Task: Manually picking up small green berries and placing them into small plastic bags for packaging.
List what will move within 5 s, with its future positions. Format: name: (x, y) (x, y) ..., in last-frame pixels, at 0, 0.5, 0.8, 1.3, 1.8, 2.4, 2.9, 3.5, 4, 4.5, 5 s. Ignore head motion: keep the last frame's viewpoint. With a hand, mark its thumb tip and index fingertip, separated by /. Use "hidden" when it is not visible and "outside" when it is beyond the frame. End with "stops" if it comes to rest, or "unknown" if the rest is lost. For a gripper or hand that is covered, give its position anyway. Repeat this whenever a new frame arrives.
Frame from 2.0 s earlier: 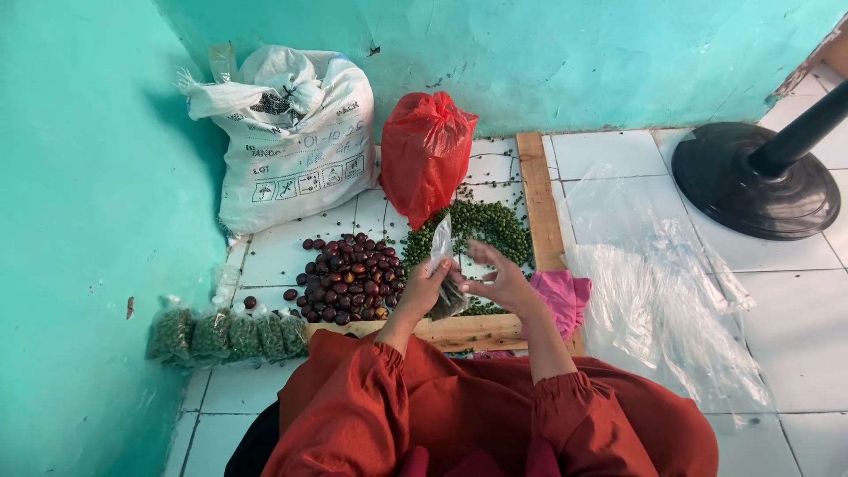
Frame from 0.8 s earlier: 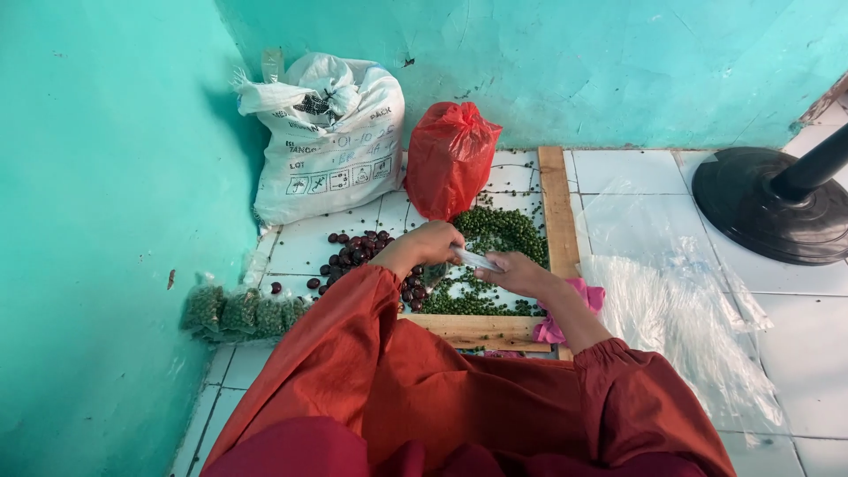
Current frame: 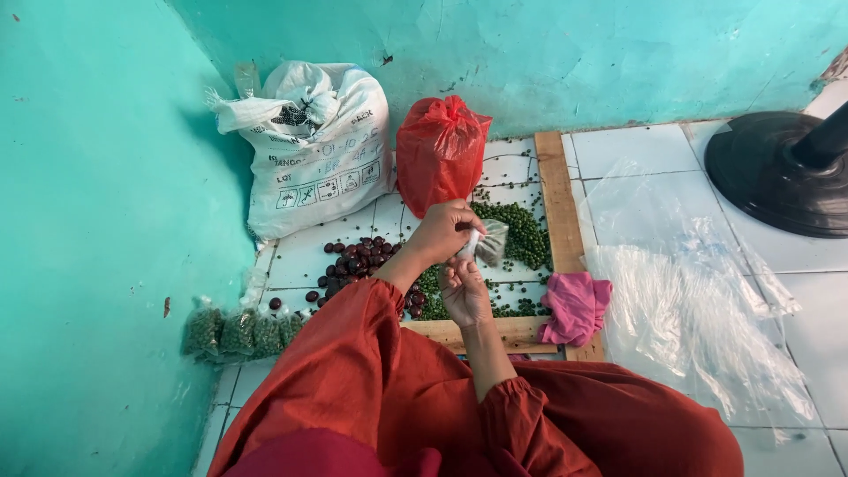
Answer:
small clear bag filled with green berries: (489, 242) (492, 271) (452, 267) (463, 267) (460, 280) (472, 297) (480, 301) (477, 284) (465, 283) (256, 270) (205, 328)
left hand: (474, 229)/(485, 234) (465, 261)/(464, 256) (456, 251)/(456, 245) (454, 258)/(456, 252) (466, 258)/(467, 267) (480, 276)/(481, 269) (481, 274)/(476, 263) (490, 287)/(472, 280) (459, 287)/(445, 294) (255, 276)/(258, 288) (205, 332)/(210, 346)
right hand: (462, 261)/(458, 258) (480, 254)/(476, 253) (465, 250)/(462, 245) (463, 263)/(466, 264) (472, 261)/(472, 259) (480, 255)/(479, 257) (491, 254)/(494, 246) (487, 267)/(499, 256) (487, 261)/(489, 264) (279, 230)/(284, 234) (213, 297)/(222, 296)

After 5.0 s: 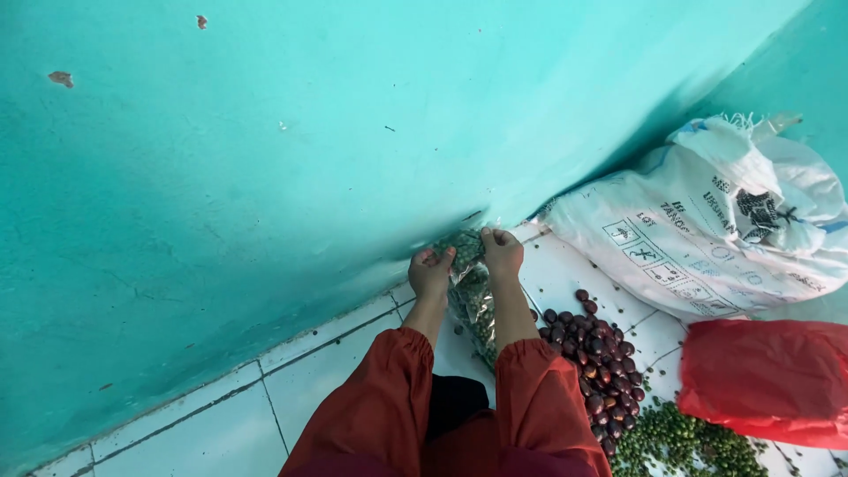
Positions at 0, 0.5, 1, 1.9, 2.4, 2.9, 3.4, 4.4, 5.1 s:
left hand: (453, 247)/(435, 252) (451, 245)/(431, 252) (457, 283)/(453, 279) outside outside outside outside (701, 444)/(704, 443) (704, 443)/(717, 450)
right hand: (484, 228)/(486, 232) (479, 234)/(483, 237) (523, 269)/(524, 266) outside outside outside outside outside outside

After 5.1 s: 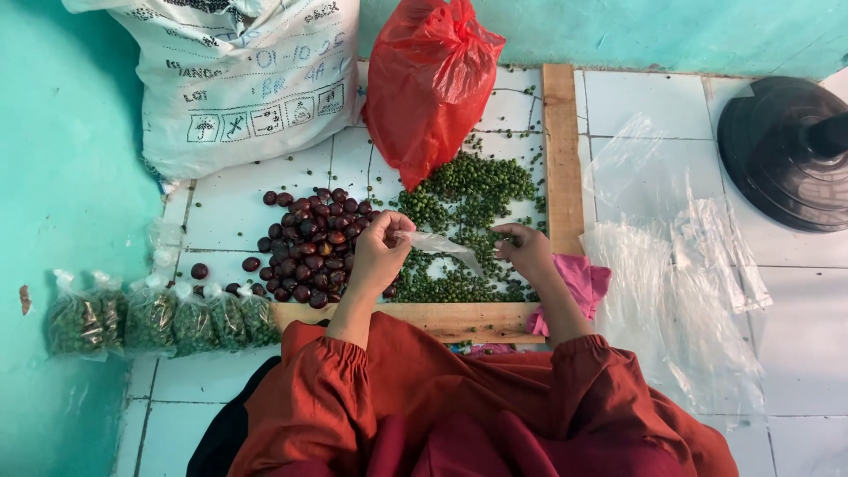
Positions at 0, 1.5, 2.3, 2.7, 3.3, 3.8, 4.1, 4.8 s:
small open clear plastic bag: (441, 248) (458, 254) (449, 259) (455, 260) (457, 268) (449, 263) stops
left hand: (402, 237)/(412, 232) (451, 253)/(459, 251) (439, 261)/(441, 245) (446, 264)/(443, 242) (449, 262)/(446, 239) (440, 263)/(434, 242) stops
right hand: (499, 241)/(494, 231) (465, 254)/(463, 252) (482, 257)/(478, 254) (498, 233)/(498, 225) (465, 249)/(453, 240) (466, 283)/(467, 262) (472, 266)/(469, 261) (461, 241)/(449, 236)

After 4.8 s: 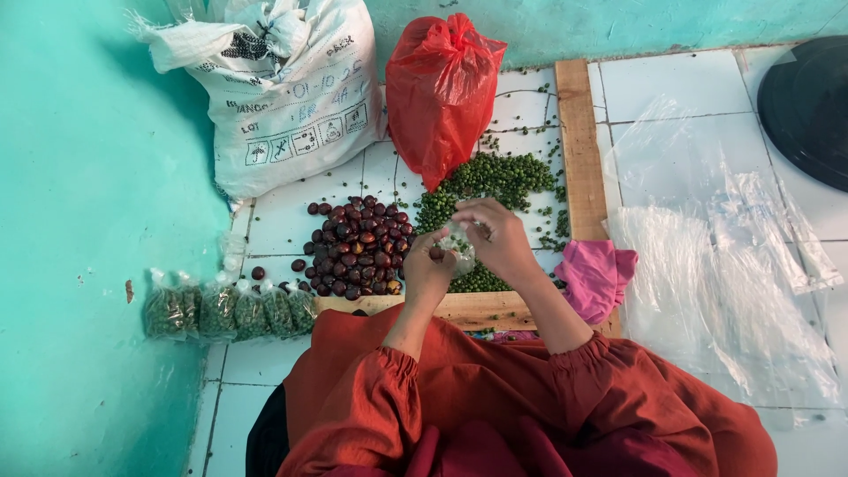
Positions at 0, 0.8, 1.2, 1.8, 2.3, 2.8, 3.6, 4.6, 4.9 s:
small open clear plastic bag: (458, 250) (444, 239) (456, 240) (448, 242) stops
left hand: (447, 252)/(444, 231) (434, 251)/(432, 229) (445, 249)/(441, 228) (438, 253)/(434, 232) stops
right hand: (464, 222)/(452, 219) (481, 279)/(476, 271) (481, 225)/(480, 214) (500, 233)/(493, 218) (474, 275)/(470, 266) (465, 227)/(465, 212) (451, 228)/(441, 220) (471, 286)/(474, 267) (480, 274)/(475, 272)

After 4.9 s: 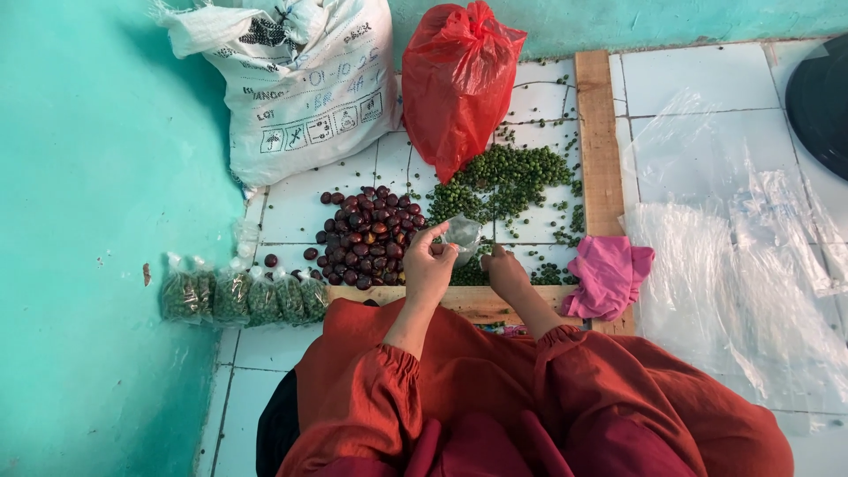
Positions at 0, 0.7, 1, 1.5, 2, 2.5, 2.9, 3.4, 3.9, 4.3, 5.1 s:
small open clear plastic bag: (462, 237) (462, 247) (472, 236) (499, 247) (502, 228) (503, 222) (497, 224) (487, 229) (489, 238) (494, 236) (495, 229)
left hand: (450, 247)/(447, 225) (455, 245)/(451, 229) (456, 243)/(455, 222) (475, 240)/(487, 217) (450, 279)/(443, 260) (468, 280)/(457, 264) (458, 274)/(459, 271) (438, 206)/(435, 195) (481, 216)/(487, 208) (493, 239)/(486, 223) (443, 225)/(440, 210)
right hand: (492, 269)/(487, 267) (472, 230)/(457, 228) (505, 227)/(494, 219) (489, 282)/(502, 251) (487, 266)/(508, 237) (488, 260)/(509, 232) (489, 261)/(502, 233) (492, 266)/(508, 238) (491, 269)/(501, 240) (490, 269)/(504, 241) (494, 257)/(501, 241)

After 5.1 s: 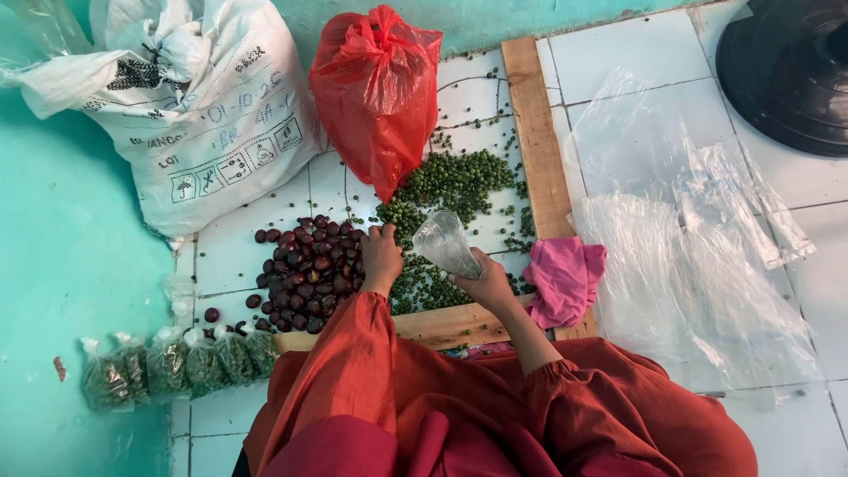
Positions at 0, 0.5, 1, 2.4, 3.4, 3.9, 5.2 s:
left hand: (396, 246)/(390, 230) (412, 280)/(416, 272) (375, 257)/(380, 252) (425, 245)/(426, 249) (416, 294)/(412, 274) (390, 263)/(389, 257) (429, 293)/(418, 271)

